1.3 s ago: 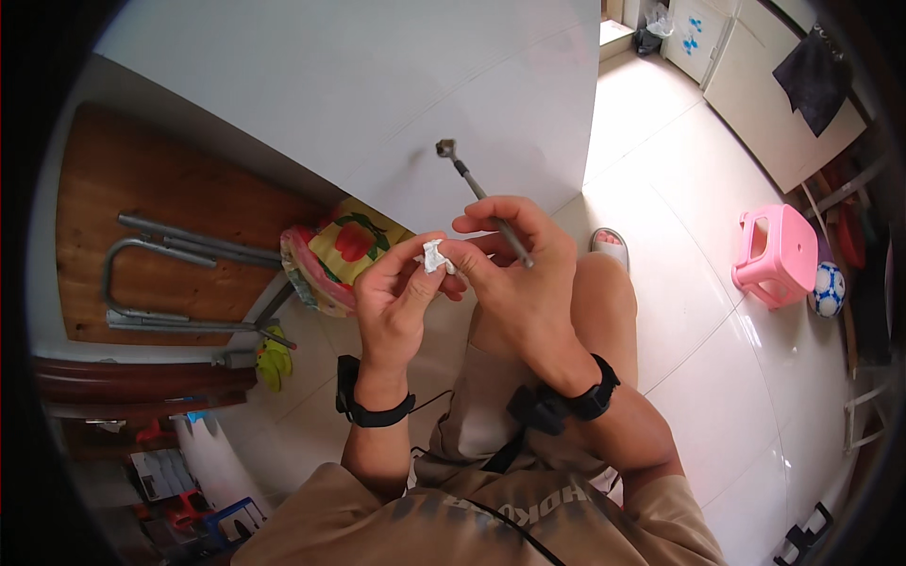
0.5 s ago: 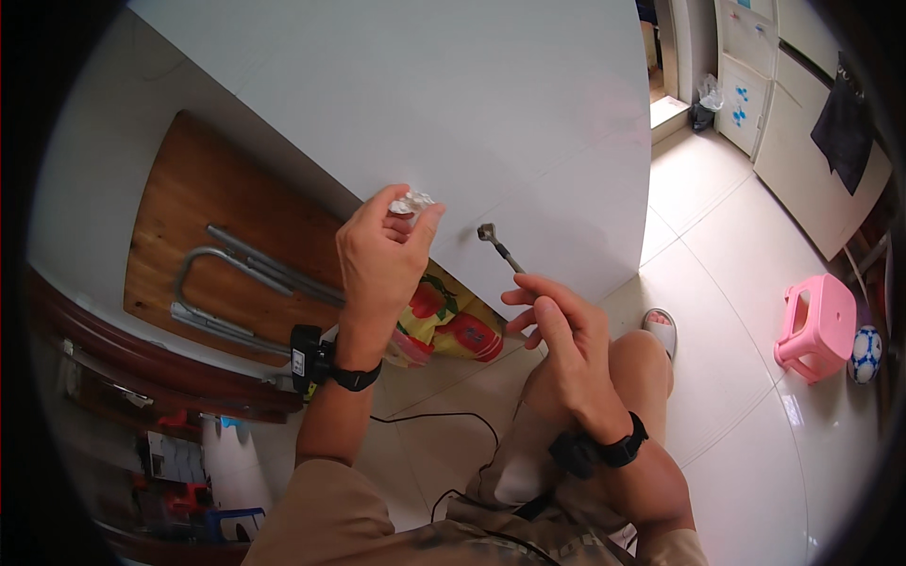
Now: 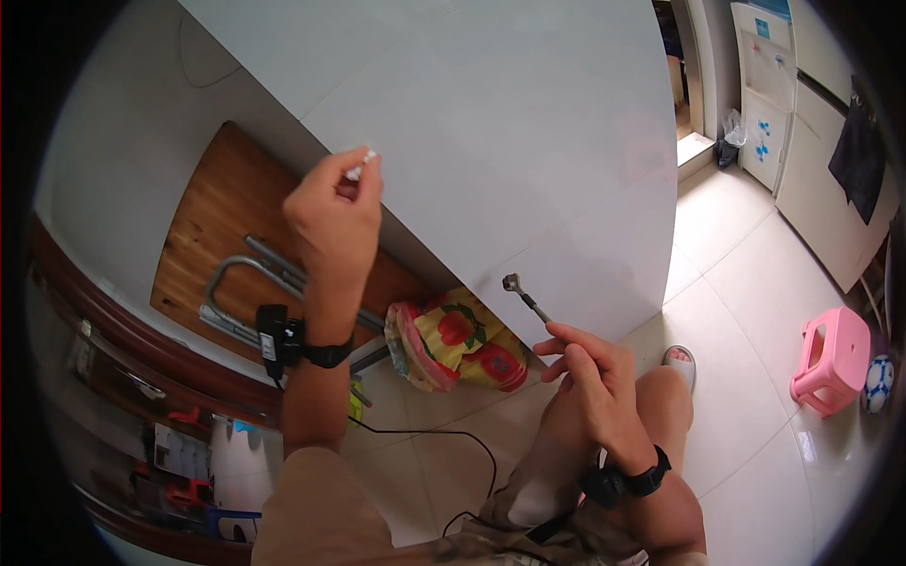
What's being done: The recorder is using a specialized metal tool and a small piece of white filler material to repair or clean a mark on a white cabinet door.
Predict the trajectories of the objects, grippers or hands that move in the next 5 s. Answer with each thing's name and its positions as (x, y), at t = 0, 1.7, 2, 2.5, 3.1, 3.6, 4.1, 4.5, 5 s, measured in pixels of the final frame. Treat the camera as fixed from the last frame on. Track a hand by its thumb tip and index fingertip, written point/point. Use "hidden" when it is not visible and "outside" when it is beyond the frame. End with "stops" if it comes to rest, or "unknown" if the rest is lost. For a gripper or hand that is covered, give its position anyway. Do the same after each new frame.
long metal tool with a small brush head and black grip: (542, 314) (389, 167) (476, 266) (427, 195) (494, 271) (443, 187) (511, 282) (491, 312) (543, 336)
small crumpled white wad: (361, 166) (510, 406) (500, 407) (494, 409) (496, 409) (506, 406) (500, 406) (492, 403) (368, 177)
left hand: (374, 161)/(365, 155) (517, 403)/(513, 398) (507, 406)/(501, 401) (499, 407)/(495, 402) (504, 406)/(497, 401) (514, 406)/(508, 400) (507, 406)/(502, 401) (500, 400)/(496, 395) (377, 174)/(369, 164)
right hand: (575, 345)/(551, 324) (437, 231)/(405, 181) (501, 321)/(489, 281) (463, 262)/(441, 208) (517, 324)/(508, 288) (467, 257)/(462, 207) (524, 334)/(525, 297) (515, 363)/(507, 330) (563, 379)/(558, 353)

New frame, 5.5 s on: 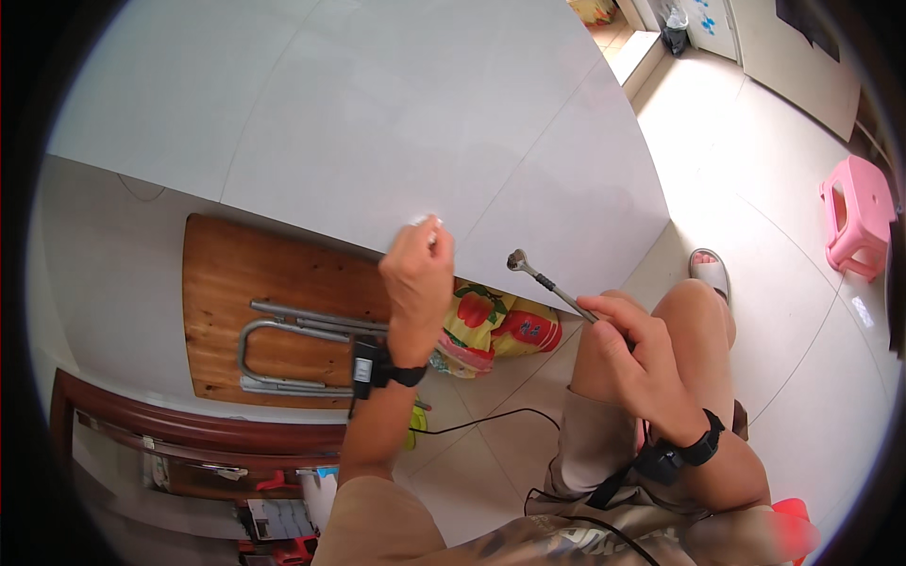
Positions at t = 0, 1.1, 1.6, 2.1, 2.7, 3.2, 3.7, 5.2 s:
long metal tool with a small brush head and black grip: (563, 296) (555, 308) (549, 278) (545, 288) (553, 290) (545, 297) (553, 287) (553, 287)
small crumpled white wad: (426, 222) (526, 355) (529, 352) (583, 383) (581, 382) (564, 378) (561, 373) (546, 341)
left hand: (438, 227)/(436, 219) (533, 353)/(529, 347) (533, 348)/(529, 343) (586, 388)/(582, 377) (588, 383)/(587, 376) (571, 378)/(568, 369) (568, 372)/(566, 360) (555, 342)/(552, 331)
right hand: (603, 325)/(586, 302) (590, 344)/(575, 314) (580, 328)/(570, 295) (573, 328)/(566, 299) (582, 325)/(573, 301) (572, 327)/(566, 305) (580, 316)/(575, 297) (584, 312)/(577, 295)

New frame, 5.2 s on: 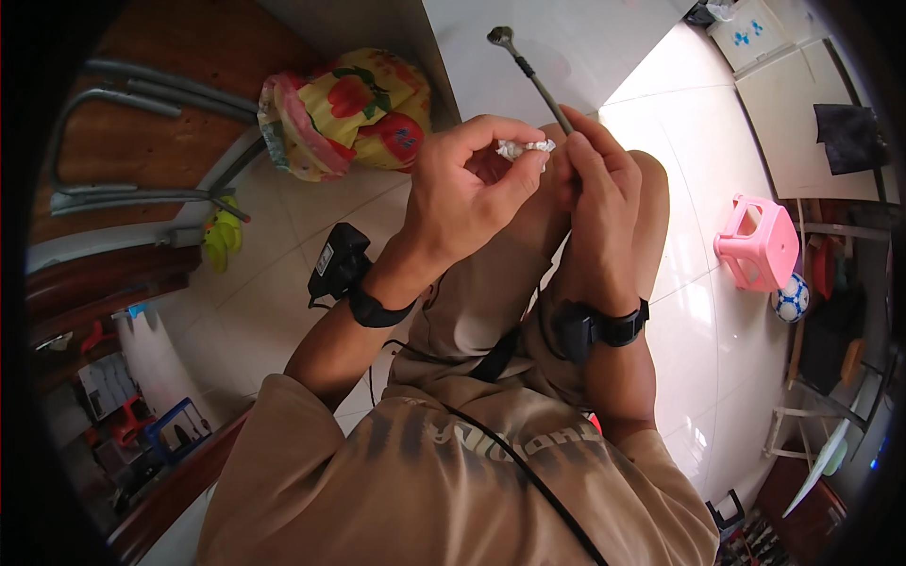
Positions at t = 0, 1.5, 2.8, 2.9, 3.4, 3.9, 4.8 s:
long metal tool with a small brush head and black grip: (542, 91) (527, 97) (487, 125) (501, 114) (538, 110) (625, 91) (646, 79)
small crumpled white wad: (524, 147) (452, 73) (688, 318) (699, 311) (698, 307) (601, 301) (394, 218)
left hand: (538, 154)/(539, 138) (465, 69)/(460, 56) (658, 340)/(687, 328) (667, 340)/(697, 325) (669, 330)/(701, 327) (586, 324)/(616, 315) (395, 218)/(390, 205)
right hand: (577, 137)/(561, 116) (556, 147)/(547, 119) (550, 188)/(514, 209) (551, 189)/(517, 212) (555, 173)/(535, 202) (553, 172)/(602, 169) (530, 115)/(598, 150)

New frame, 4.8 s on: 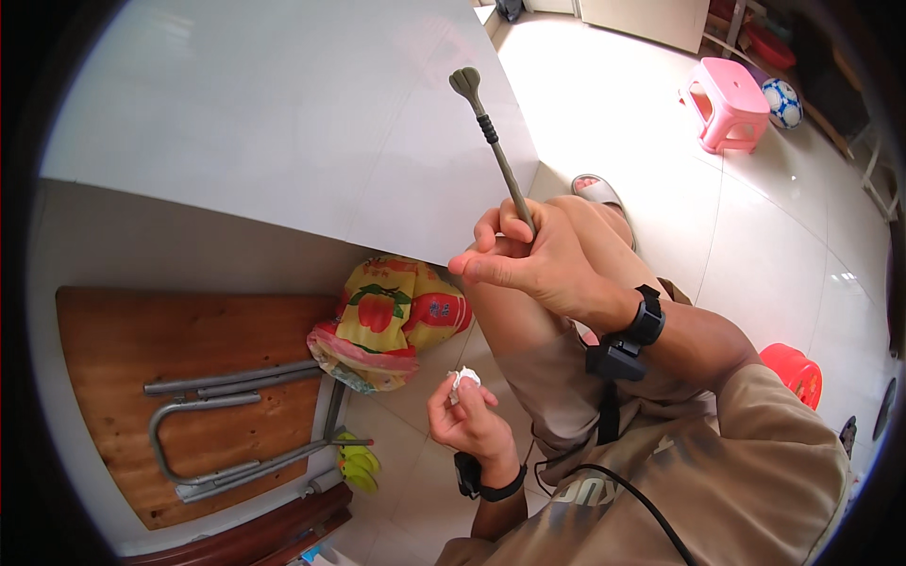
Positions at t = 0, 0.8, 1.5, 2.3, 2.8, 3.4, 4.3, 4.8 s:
long metal tool with a small brush head and black grip: (503, 163) (421, 170) (439, 61) (270, 118) (281, 128) (387, 209) (412, 224) (434, 178)
small crumpled white wad: (463, 382) (448, 420) (488, 405) (331, 352) (139, 178) (296, 204) (452, 362) (465, 352)
left hand: (463, 382)/(454, 375) (446, 417)/(441, 412) (487, 401)/(480, 400) (342, 348)/(323, 342) (153, 173)/(140, 160) (303, 214)/(294, 209) (457, 362)/(444, 355) (470, 351)/(457, 346)
right hand: (468, 268)/(527, 240) (391, 330)/(485, 289) (396, 236)/(485, 181) (318, 145)/(381, 178) (324, 134)/(366, 169) (418, 228)/(465, 259) (437, 240)/(418, 260) (460, 189)/(436, 199)

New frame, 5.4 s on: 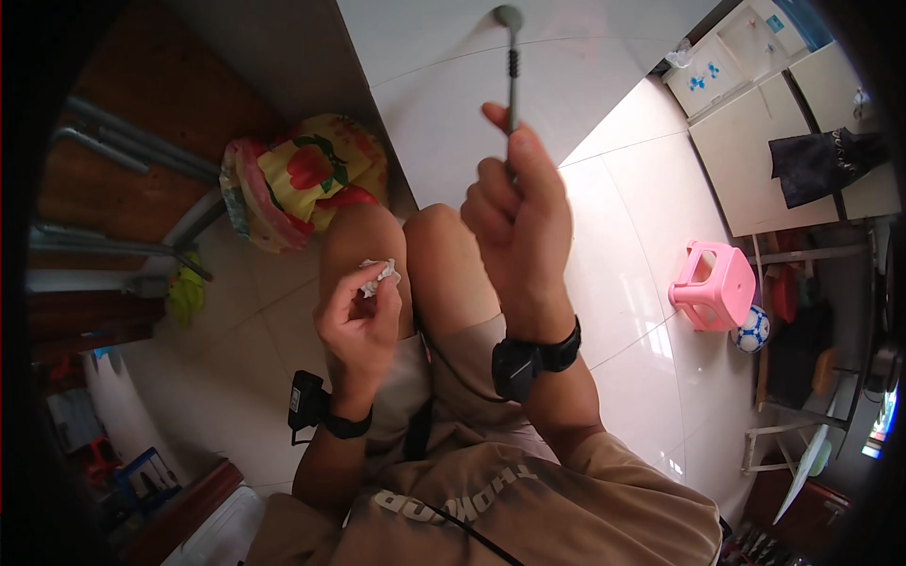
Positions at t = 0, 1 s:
long metal tool with a small brush head and black grip: (512, 96) (503, 115)
right hand: (522, 133)/(484, 113) (512, 148)/(473, 141)

